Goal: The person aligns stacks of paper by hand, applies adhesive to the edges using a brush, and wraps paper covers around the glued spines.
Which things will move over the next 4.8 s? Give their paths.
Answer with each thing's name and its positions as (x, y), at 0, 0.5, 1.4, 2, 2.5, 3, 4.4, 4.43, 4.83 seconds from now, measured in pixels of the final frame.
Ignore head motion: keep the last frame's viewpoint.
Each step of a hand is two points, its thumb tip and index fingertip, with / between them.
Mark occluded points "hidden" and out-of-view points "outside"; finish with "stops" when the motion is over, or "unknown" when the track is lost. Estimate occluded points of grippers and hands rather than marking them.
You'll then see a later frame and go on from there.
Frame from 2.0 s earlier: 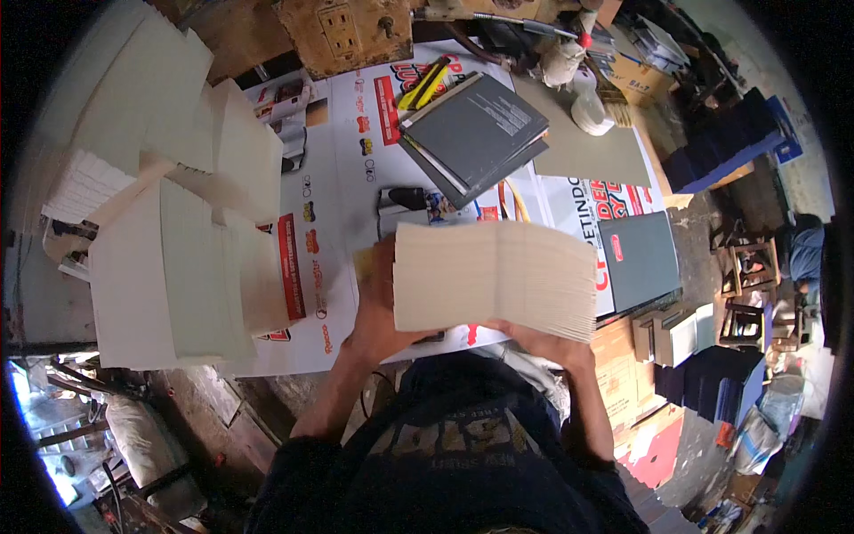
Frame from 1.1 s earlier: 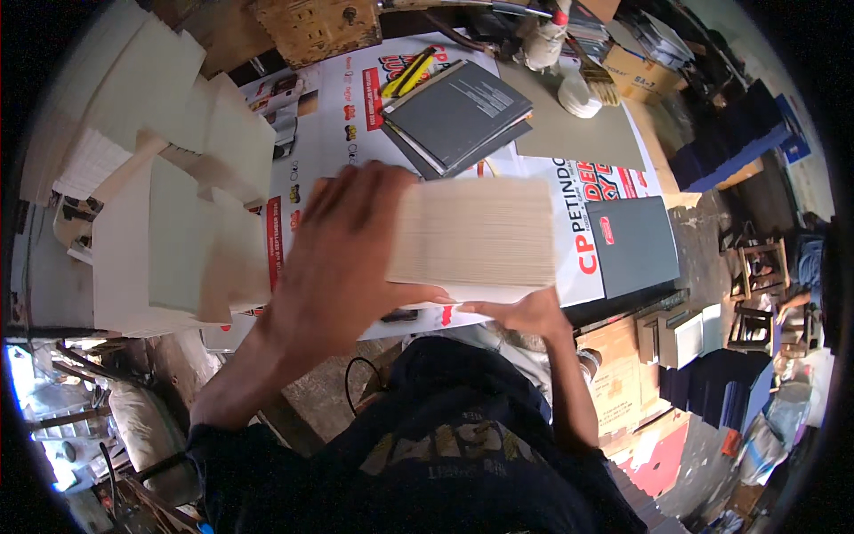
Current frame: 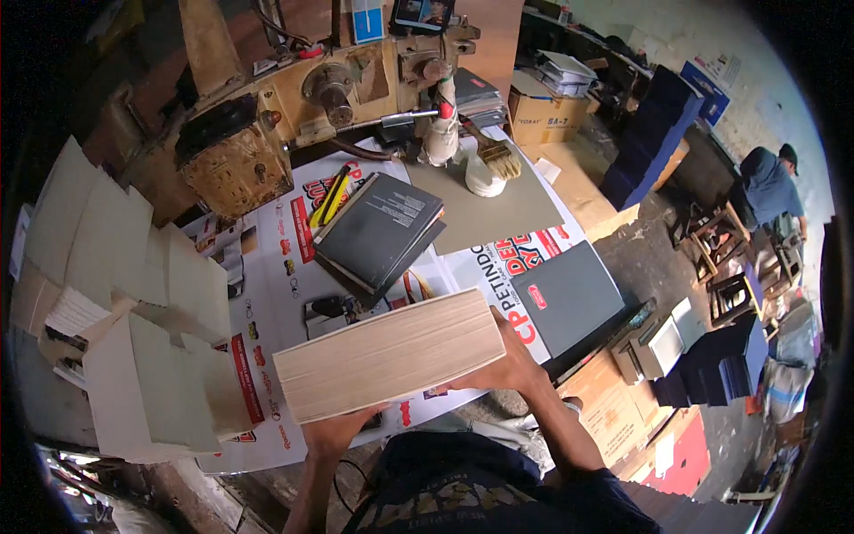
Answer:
thick stack of sewn paper: (391, 356) (391, 360) (403, 365) (405, 369) (403, 368) (400, 369) (391, 366) (397, 367) (388, 365)
left hand: (388, 412)/(360, 378) (386, 402)/(358, 374) (394, 410)/(355, 376) (395, 412)/(360, 384) (395, 415)/(356, 382) (391, 412)/(350, 386) (386, 405)/(346, 377) (387, 406)/(351, 378) (351, 404)/(354, 394)
right hand: (443, 391)/(451, 304) (437, 389)/(443, 318) (523, 87)/(516, 83) outside outside (436, 55)/(441, 33) (421, 248)/(425, 190) (429, 305)/(425, 243) (424, 410)/(399, 393)

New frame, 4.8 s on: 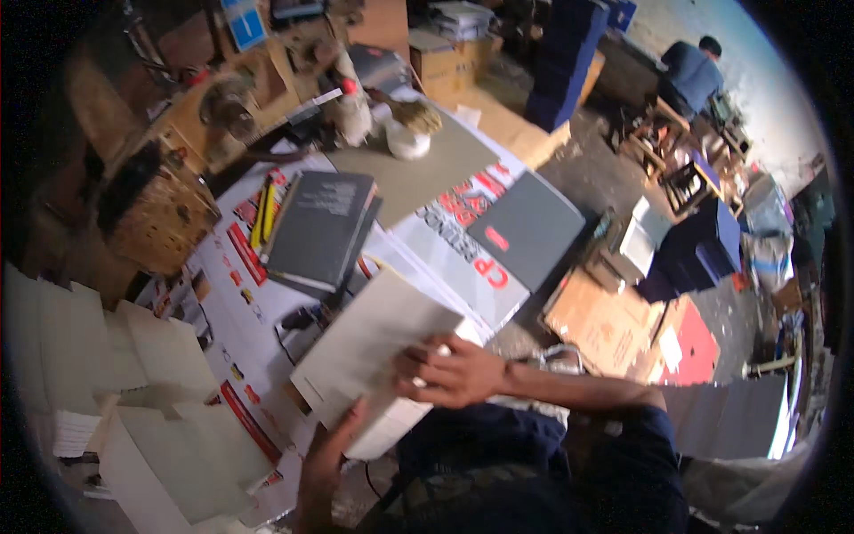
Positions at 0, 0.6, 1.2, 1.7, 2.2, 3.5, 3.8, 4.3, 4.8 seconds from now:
thick stack of sewn paper: (378, 355) (368, 379) (377, 361) (401, 357) (377, 374) (377, 371) (372, 377) (391, 360) (387, 364)
left hand: (356, 406)/(356, 394) (371, 402)/(301, 367) (373, 401)/(295, 361) (372, 400)/(296, 374) (383, 400)/(303, 372) (378, 398)/(308, 370) (380, 400)/(308, 371) (367, 395)/(307, 371) (379, 402)/(301, 369)
right hand: (429, 388)/(399, 379) (418, 381)/(380, 352) (435, 357)/(402, 284) (456, 361)/(465, 267) (366, 373)/(350, 355) (360, 379)/(342, 361) (339, 368)/(322, 356) (358, 469)/(329, 443) (462, 284)/(447, 259)

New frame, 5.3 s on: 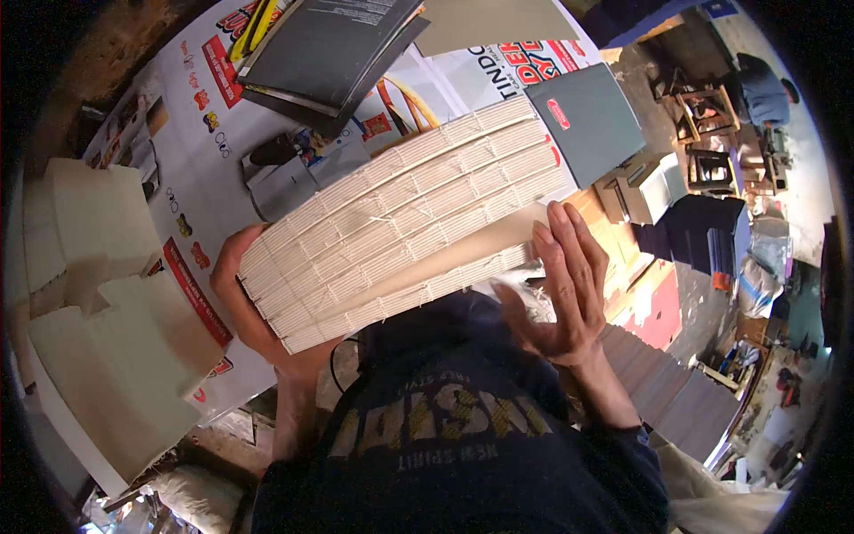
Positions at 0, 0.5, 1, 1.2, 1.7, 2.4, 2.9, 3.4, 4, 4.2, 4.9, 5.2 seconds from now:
thick stack of sewn paper: (404, 227) (399, 227) (402, 225) (394, 230) (399, 231) (404, 231) (401, 235) (402, 236) (401, 233) (391, 233) (384, 238) (378, 228)
left hand: (363, 284)/(248, 231) (358, 296)/(248, 233) (354, 282)/(239, 239) (347, 280)/(239, 238) (358, 299)/(242, 244) (355, 290)/(250, 243) (375, 308)/(287, 275) (354, 283)/(268, 257) (351, 279)/(271, 256) (346, 284)/(276, 261) (347, 275)/(269, 254) (362, 274)/(254, 244)
right hand: (497, 279)/(537, 226) (386, 355)/(375, 321) (484, 284)/(543, 207) (469, 292)/(496, 213) (421, 333)/(481, 209) (485, 267)/(552, 102) (483, 269)/(523, 117) (495, 267)/(501, 93) (489, 266)/(480, 98) (458, 152)/(453, 129) (459, 321)/(387, 141) (442, 231)/(364, 168)

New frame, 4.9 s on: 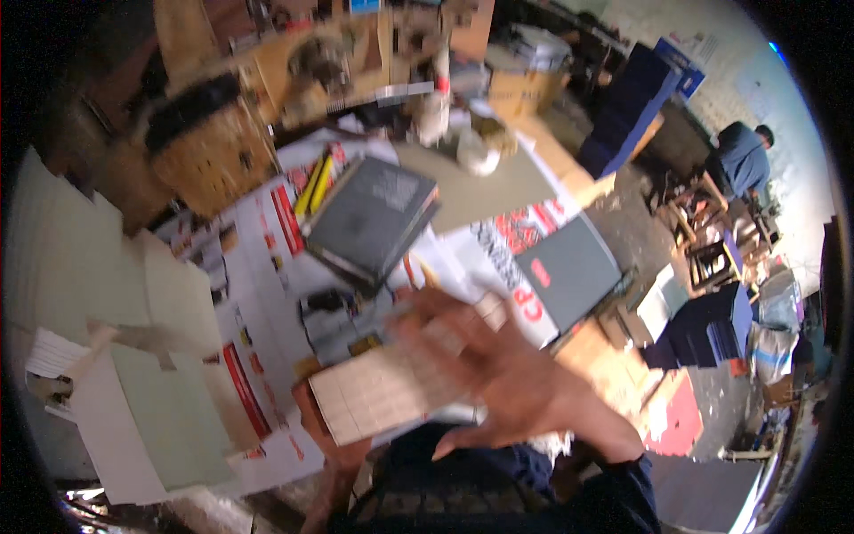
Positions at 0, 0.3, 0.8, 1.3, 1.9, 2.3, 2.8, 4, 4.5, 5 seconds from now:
thick stack of sewn paper: (407, 374) (404, 366) (402, 334) (394, 407) (402, 415) (395, 354) (392, 361) (397, 371) (391, 374) (430, 390)
left hand: (378, 397)/(321, 373) (390, 396)/(315, 363) (317, 368)/(374, 360) (356, 454)/(351, 416) (361, 469)/(349, 413) (377, 426)/(355, 377) (349, 393)/(343, 377) (361, 416)/(339, 394) (370, 407)/(351, 379) (352, 438)/(282, 324)
right hand: (454, 427)/(412, 317) (447, 370)/(397, 325) (444, 362)/(426, 352) (519, 379)/(491, 382) (461, 470)/(441, 406) (465, 405)/(458, 323) (458, 368)/(454, 304) (465, 369)/(462, 310) (438, 351)/(399, 291) (465, 369)/(471, 326)

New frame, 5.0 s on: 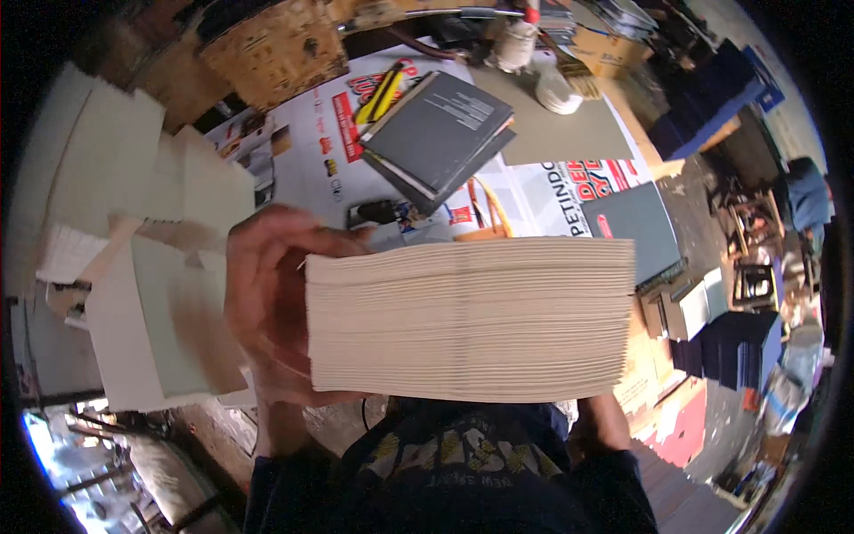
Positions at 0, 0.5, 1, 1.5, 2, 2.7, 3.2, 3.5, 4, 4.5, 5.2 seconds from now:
thick stack of sewn paper: (467, 320) (482, 277) (496, 316) (466, 298) (444, 253) (414, 267) (402, 273) (414, 263) (606, 210) (613, 209) (613, 208)
left hand: (377, 357)/(317, 220) (444, 321)/(395, 242) (432, 338)/(386, 264) (407, 354)/(409, 237) (392, 328)/(367, 243) (411, 329)/(399, 303) (398, 335)/(387, 307) (416, 337)/(399, 300) (581, 236)/(555, 229) (606, 227)/(574, 228) (611, 229)/(571, 229)
right hand: (503, 307)/(517, 263) (496, 324)/(498, 295) (519, 329)/(529, 294) (496, 326)/(503, 285) (508, 321)/(530, 252) (486, 317)/(506, 226) (494, 317)/(514, 253) (507, 329)/(529, 262) (668, 219)/(658, 208) (659, 212)/(646, 207) (656, 210)/(643, 212)

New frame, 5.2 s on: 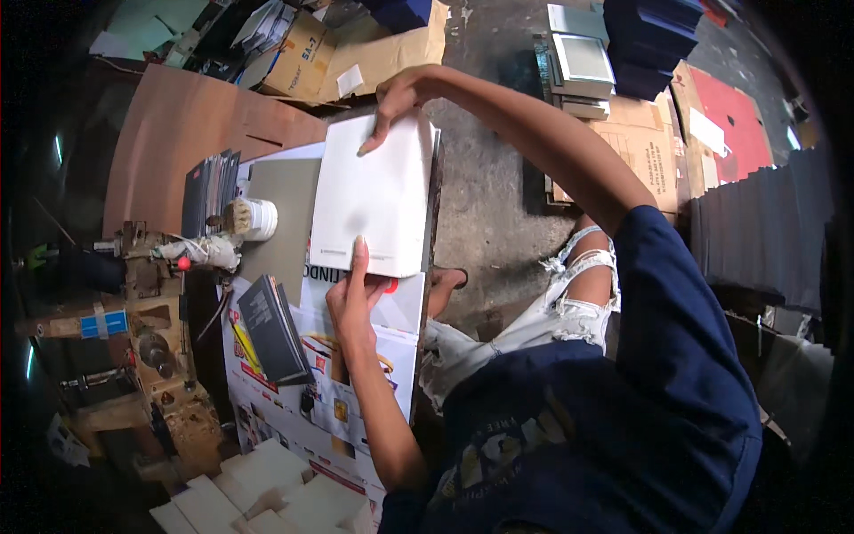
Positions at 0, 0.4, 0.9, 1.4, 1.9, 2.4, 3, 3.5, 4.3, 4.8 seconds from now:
thick stack of sewn paper: (371, 195) (385, 200) (385, 202) (382, 199) (383, 199) (389, 192) (405, 192) (386, 210) stops
glue brush: (237, 218) (237, 218) (237, 218) (237, 218) (237, 218) (237, 218) (237, 218) (237, 218) (231, 174) (239, 193)
white glue cup: (260, 220) (260, 220) (260, 220) (260, 220) (260, 220) (260, 220) (260, 220) (260, 220) (270, 212) (270, 205)
left hand: (358, 245)/(374, 257) (368, 254)/(374, 258) (366, 249)/(381, 262) (365, 248)/(323, 241) (371, 251)/(333, 242) (390, 198)/(343, 154) (439, 141)/(417, 104) (327, 166)/(306, 168) (292, 206)/(248, 226) (296, 202)/(255, 217)
right hand: (369, 156)/(391, 148) (391, 159)/(409, 144) (389, 159)/(410, 138) (382, 160)/(411, 126) (403, 230)/(465, 183) (419, 208)/(464, 162) (448, 196)/(482, 156) (423, 191)/(470, 118) (205, 194)/(205, 174) (205, 213)/(214, 189)

